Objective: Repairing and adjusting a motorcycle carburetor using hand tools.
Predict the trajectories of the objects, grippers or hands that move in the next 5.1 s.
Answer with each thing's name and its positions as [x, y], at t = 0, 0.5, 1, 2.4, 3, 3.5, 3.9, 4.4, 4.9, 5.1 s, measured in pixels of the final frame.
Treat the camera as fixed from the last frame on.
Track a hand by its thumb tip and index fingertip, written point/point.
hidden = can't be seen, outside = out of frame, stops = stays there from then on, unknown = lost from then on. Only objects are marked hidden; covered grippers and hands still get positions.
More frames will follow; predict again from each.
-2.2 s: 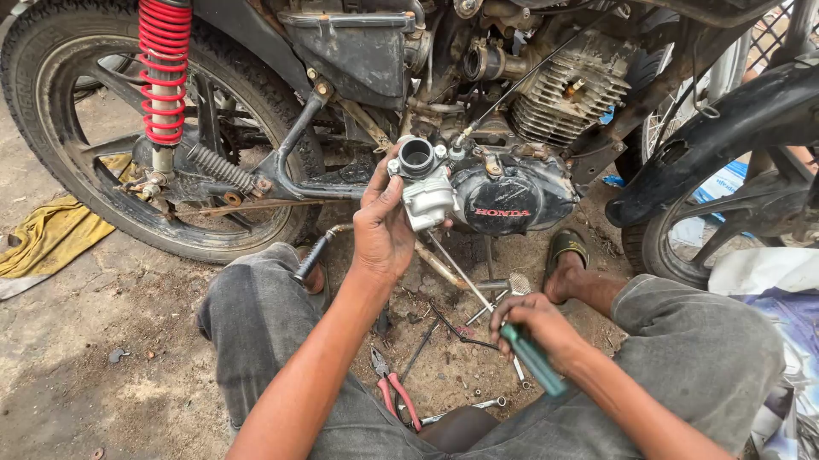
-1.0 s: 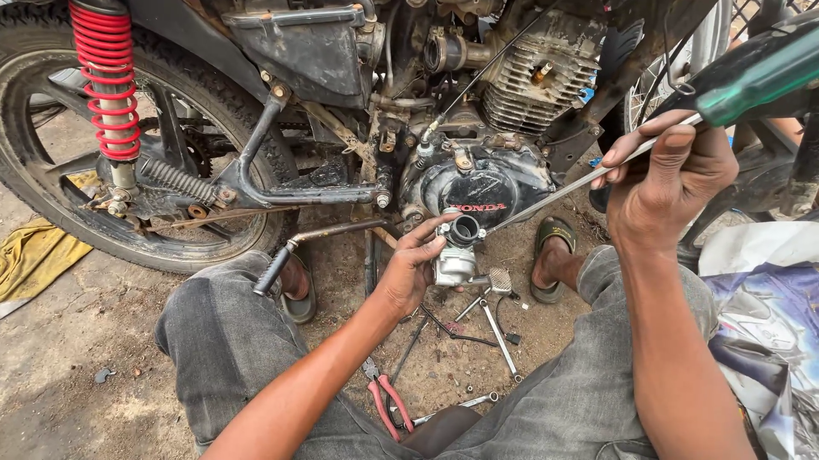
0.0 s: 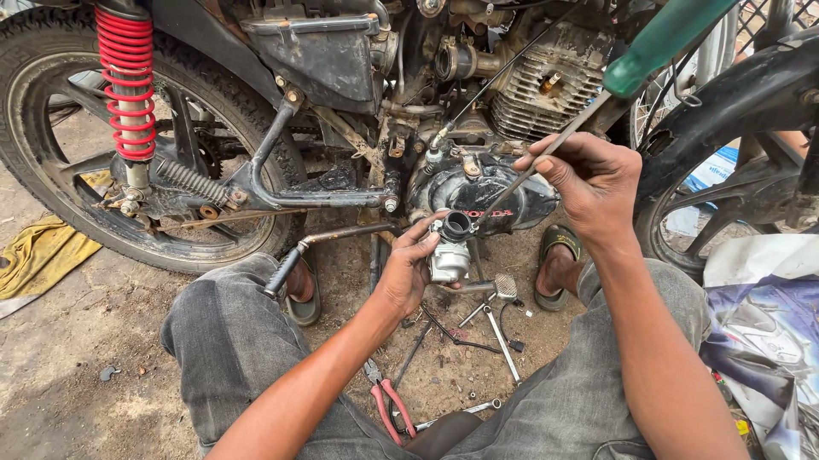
silver metal carburetor: [450, 248] [449, 247] [448, 242] [456, 232] stops
long green-handled screwdriver: [589, 112] [592, 98] [599, 97] [551, 50] [596, 46] [576, 56] [587, 56] [563, 52] [560, 60] [564, 64]
left hand: [436, 234]/[449, 213] [434, 231]/[446, 211] [433, 227]/[444, 205] [440, 218]/[453, 196] stops
right hand: [535, 159]/[534, 146] [521, 160]/[520, 149] [509, 169]/[503, 158] [494, 166]/[496, 152] [509, 155]/[495, 144] [496, 167]/[493, 153] [499, 166]/[492, 150] [488, 171]/[484, 165] [493, 172]/[485, 154] [492, 173]/[493, 161]

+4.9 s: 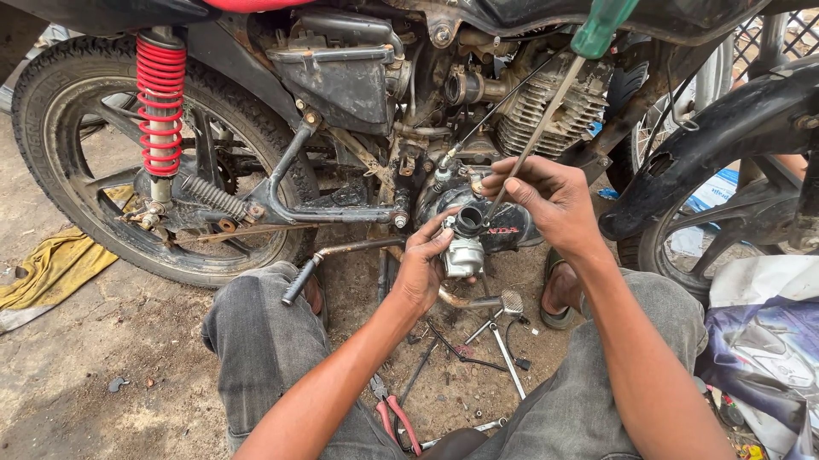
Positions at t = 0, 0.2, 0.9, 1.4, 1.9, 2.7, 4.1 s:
long green-handled screwdriver: [567, 82] [570, 85] [599, 86] [600, 94] [599, 93] [582, 75] [577, 92]

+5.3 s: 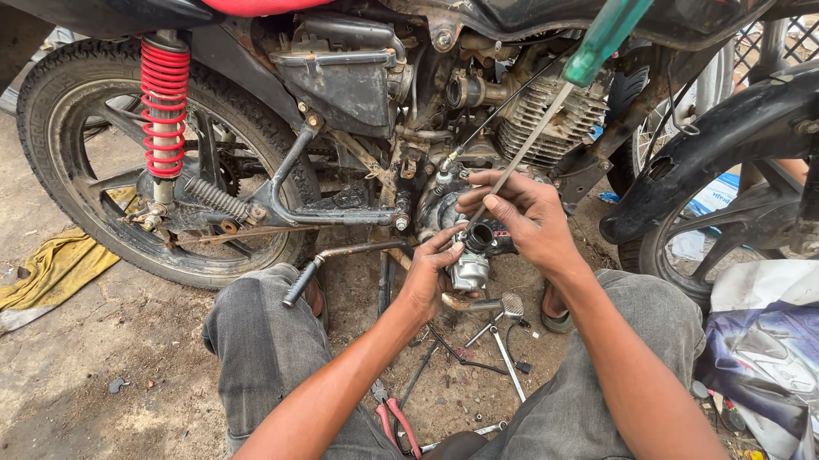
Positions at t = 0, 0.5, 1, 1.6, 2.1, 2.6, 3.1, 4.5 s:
long green-handled screwdriver: [557, 103] [566, 109] [583, 104] [561, 90] [562, 90] [572, 113] [541, 102] [548, 97]
right hand: [482, 199]/[471, 177] [484, 202]/[478, 190] [489, 197]/[479, 173] [481, 199]/[481, 191] [484, 196]/[479, 185] [480, 204]/[474, 193] [478, 206]/[475, 189] [499, 193]/[490, 170]

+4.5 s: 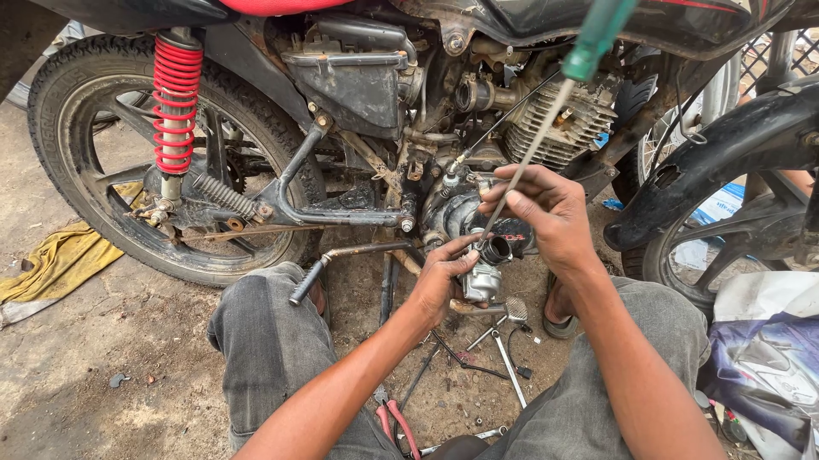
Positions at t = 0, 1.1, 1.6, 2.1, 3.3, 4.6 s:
silver metal carburetor: [484, 271] [481, 269] [488, 283] [483, 284] [423, 233] [356, 168]
long green-handled screwdriver: [559, 102] [604, 124] [626, 142] [656, 167] [603, 164] [523, 233]
left hand: [476, 252]/[486, 235] [473, 251]/[485, 234] [485, 264]/[497, 250] [483, 261]/[495, 256] [409, 207]/[412, 200] [314, 165]/[341, 159]
right hand: [507, 196]/[499, 173] [531, 181]/[519, 167] [641, 143]/[617, 99] [720, 161]/[680, 113] [631, 155]/[647, 131] [587, 239]/[531, 221]

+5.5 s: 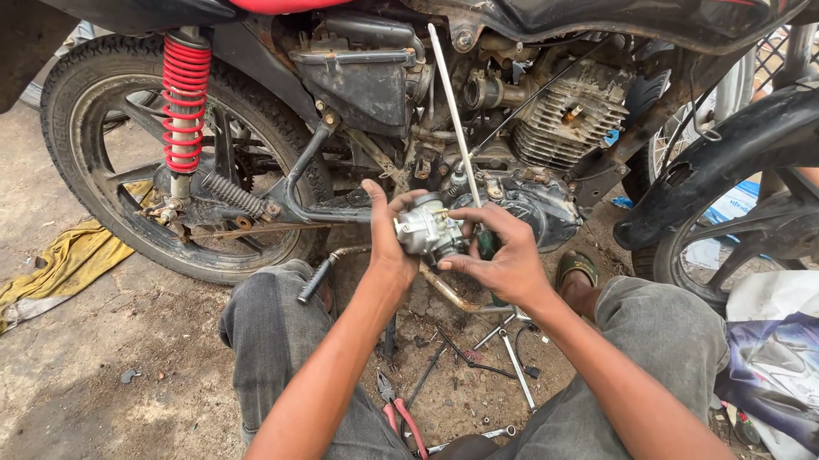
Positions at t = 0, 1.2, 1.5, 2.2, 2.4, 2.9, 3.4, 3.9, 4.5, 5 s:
silver metal carburetor: [430, 229] [437, 216] [398, 196] [337, 180] [337, 180] [335, 184] [338, 187] [333, 185] stops
long green-handled screwdriver: [463, 151] [463, 147] [471, 161] [450, 274] [455, 283] [459, 293] [454, 287] [454, 283] [459, 274] [461, 275]
left hand: [362, 184]/[421, 194] [418, 213]/[444, 195] [384, 181]/[390, 171] [329, 169]/[334, 154] [330, 171]/[334, 158] [325, 175]/[332, 160] [332, 176]/[331, 167] [321, 172]/[326, 163] [317, 175]/[321, 163] [320, 175]/[317, 167]
right hand: [441, 266]/[449, 215] [444, 265]/[454, 214] [467, 252]/[487, 181] [478, 332]/[463, 272] [474, 333]/[460, 275] [473, 335]/[458, 280] [482, 341]/[461, 281] [487, 322]/[481, 292] [491, 313]/[485, 285] [490, 313]/[486, 291]

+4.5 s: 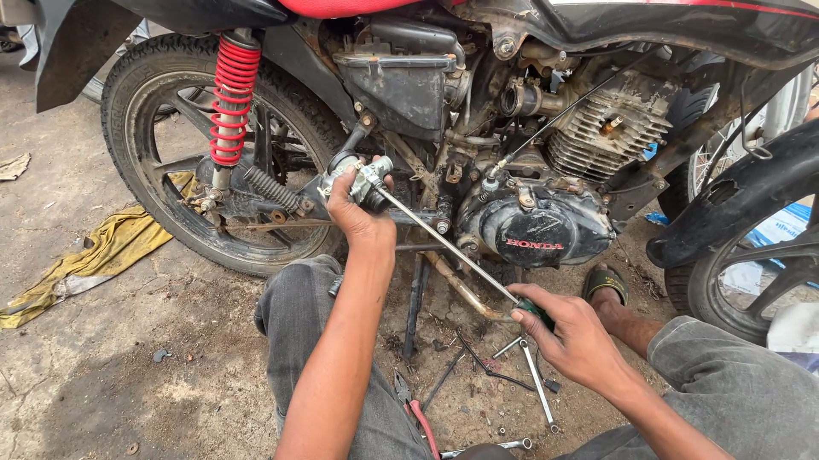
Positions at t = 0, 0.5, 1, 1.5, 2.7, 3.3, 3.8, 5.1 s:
silver metal carburetor: [357, 180] [358, 181] [358, 181] [360, 181] [372, 178] [372, 179] [376, 177] [378, 171]
long green-handled screwdriver: [484, 275] [485, 276] [485, 279] [486, 281] [480, 299] [477, 290] [476, 301] [490, 273]
left hand: [349, 170]/[352, 159] [352, 170]/[349, 162] [353, 171]/[347, 162] [359, 171]/[329, 166] [378, 173]/[343, 159] [385, 175]/[345, 159] [392, 179]/[351, 157] [364, 158]/[366, 158]
right hand: [513, 316]/[509, 288] [513, 316]/[509, 294] [511, 316]/[504, 297] [508, 315]/[513, 307] [508, 323]/[506, 356] [500, 320]/[499, 343] [502, 325]/[502, 356] [506, 301]/[522, 297]

